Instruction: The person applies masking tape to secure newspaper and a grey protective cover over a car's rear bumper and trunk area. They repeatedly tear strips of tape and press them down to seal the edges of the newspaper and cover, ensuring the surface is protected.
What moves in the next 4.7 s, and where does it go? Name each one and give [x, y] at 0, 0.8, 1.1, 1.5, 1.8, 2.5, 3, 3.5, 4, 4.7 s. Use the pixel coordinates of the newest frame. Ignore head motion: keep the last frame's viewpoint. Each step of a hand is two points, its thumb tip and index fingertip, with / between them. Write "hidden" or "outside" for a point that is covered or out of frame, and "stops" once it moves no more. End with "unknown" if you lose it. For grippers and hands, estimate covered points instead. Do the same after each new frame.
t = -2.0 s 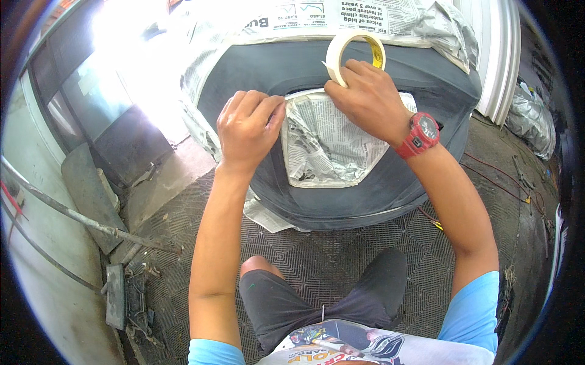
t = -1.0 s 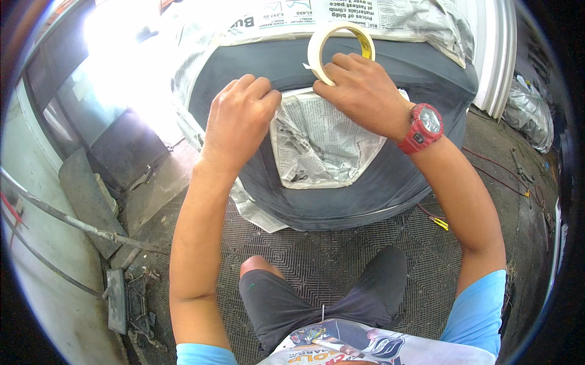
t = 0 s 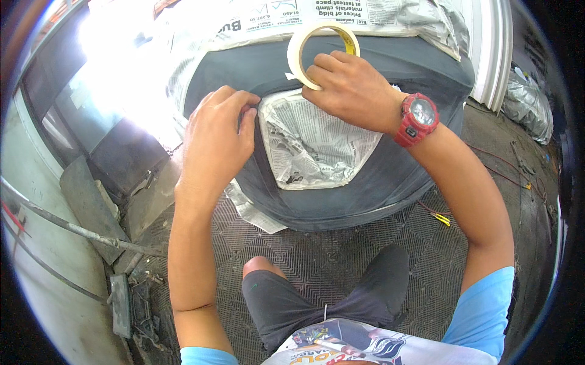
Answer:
masking tape roll: [324, 55] [337, 54] [344, 56] [352, 57] [350, 60] [375, 72] [350, 229] [348, 252] [391, 235] [419, 188]
strip of masking tape: [282, 94] [297, 92] [297, 92] [297, 92] [297, 92] [297, 92] hidden hidden hidden hidden
strip of masking tape: hidden hidden hidden hidden hidden hidden hidden [323, 234] [309, 194] [356, 195]
left hand: [251, 113]/[252, 102] [278, 110]/[287, 93] [277, 109]/[286, 93] [278, 105]/[286, 92] [277, 105]/[289, 91] [282, 116]/[309, 94] [343, 231]/[336, 220] [305, 209]/[300, 212] [306, 205]/[306, 201] [327, 181]/[324, 163]
right hand: [320, 97]/[315, 93] [328, 96]/[325, 92] [330, 97]/[325, 90] [338, 98]/[335, 91] [337, 99]/[335, 94] [347, 109]/[340, 99] [335, 250]/[342, 209] [343, 250]/[338, 249] [374, 253]/[383, 236] [385, 210]/[392, 204]

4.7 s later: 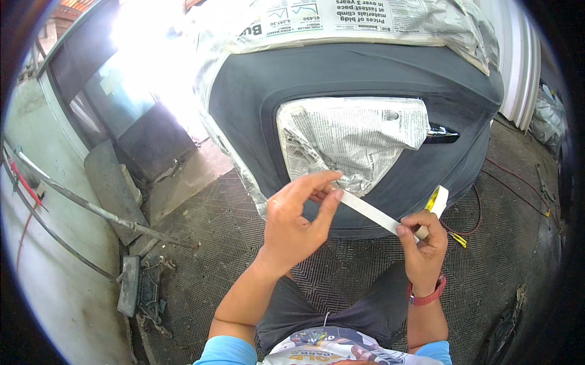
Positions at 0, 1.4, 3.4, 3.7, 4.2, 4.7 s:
masking tape roll: [433, 208] [429, 80] [444, 81] [442, 79] [438, 72] [439, 69]
strip of masking tape: [367, 210] [360, 98] [364, 100] [361, 99] [360, 98] [356, 97]
left hand: [338, 192]/[337, 174] [310, 101]/[312, 94] [310, 109]/[314, 100] [308, 107]/[313, 100] [309, 103]/[311, 98] [304, 100]/[304, 96]
right hand: [396, 227]/[403, 222] [395, 114]/[394, 102] [407, 104]/[404, 95] [401, 101]/[405, 96] [404, 101]/[406, 95] [404, 97]/[409, 93]

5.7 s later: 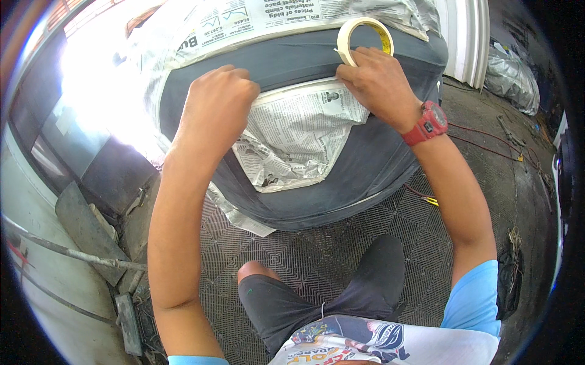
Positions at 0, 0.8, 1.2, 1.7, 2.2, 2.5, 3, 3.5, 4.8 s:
masking tape roll: [365, 43] [364, 43] [359, 57] [388, 61] [404, 79] [429, 182] [371, 237] [369, 253] [383, 231]
left hand: [245, 96]/[244, 97] [245, 103]/[251, 100] [272, 105]/[279, 94] [248, 120]/[256, 100] [250, 126]/[255, 105] [246, 120]/[253, 102] [222, 127]/[232, 104] [231, 129]/[234, 104] [236, 113]/[241, 103]
right hand: [350, 77]/[352, 78] [350, 81]/[347, 79] [335, 92]/[333, 88] [356, 88]/[351, 79] [371, 99]/[361, 83] [388, 185]/[382, 174] [356, 261]/[348, 256] [370, 276]/[363, 275] [379, 250]/[374, 248]

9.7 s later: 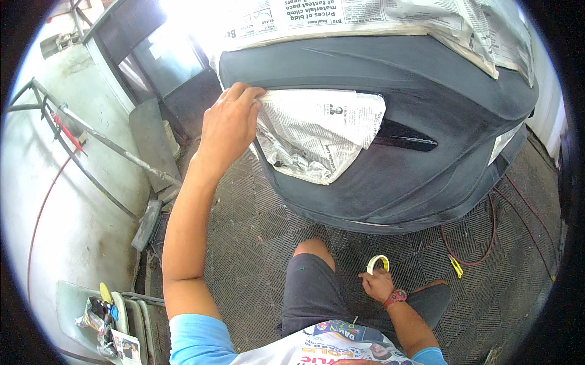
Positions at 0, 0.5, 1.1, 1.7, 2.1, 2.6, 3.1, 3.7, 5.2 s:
masking tape roll: [378, 266] [377, 267] [379, 266] [383, 235] [381, 235] [465, 204] [448, 86] [433, 78] [427, 77]
strip of masking tape: hidden hidden hidden hidden [365, 228] [385, 164] [361, 98] [361, 94] [364, 94]
left hand: [255, 102]/[259, 94] [252, 108]/[263, 93] [258, 118]/[270, 93] [368, 234]/[370, 208] [353, 214]/[348, 213] [352, 158]/[348, 142] [345, 101]/[341, 90] [333, 97]/[340, 89] [331, 96]/[335, 93]
right hand: [363, 280]/[361, 276] [364, 280]/[361, 276] [364, 280]/[363, 276] [369, 258]/[389, 217] [374, 243]/[372, 234] [380, 226]/[399, 198] [390, 111]/[395, 103] [402, 109]/[397, 100] [396, 107]/[391, 97]

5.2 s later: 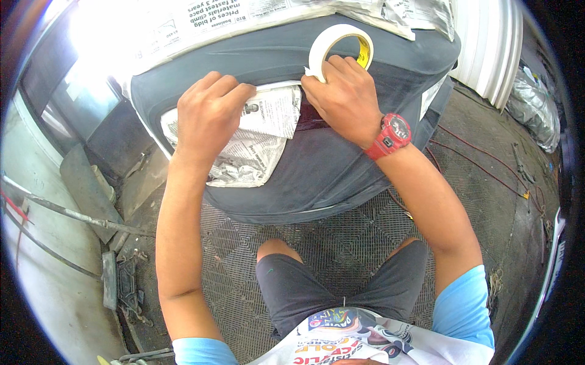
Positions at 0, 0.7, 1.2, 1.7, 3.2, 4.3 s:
masking tape roll: [341, 54] [342, 49] [339, 52] [343, 60] [349, 82] [352, 235]
left hand: [245, 95]/[248, 91] [247, 94]/[246, 91] [246, 93]/[245, 90] [250, 103]/[251, 93] [275, 97]/[280, 85] [297, 101]/[283, 83]
right hand: [313, 90]/[306, 82] [313, 85]/[307, 78] [312, 88]/[305, 81] [314, 93]/[309, 88] [306, 99]/[309, 101] [333, 250]/[332, 245]

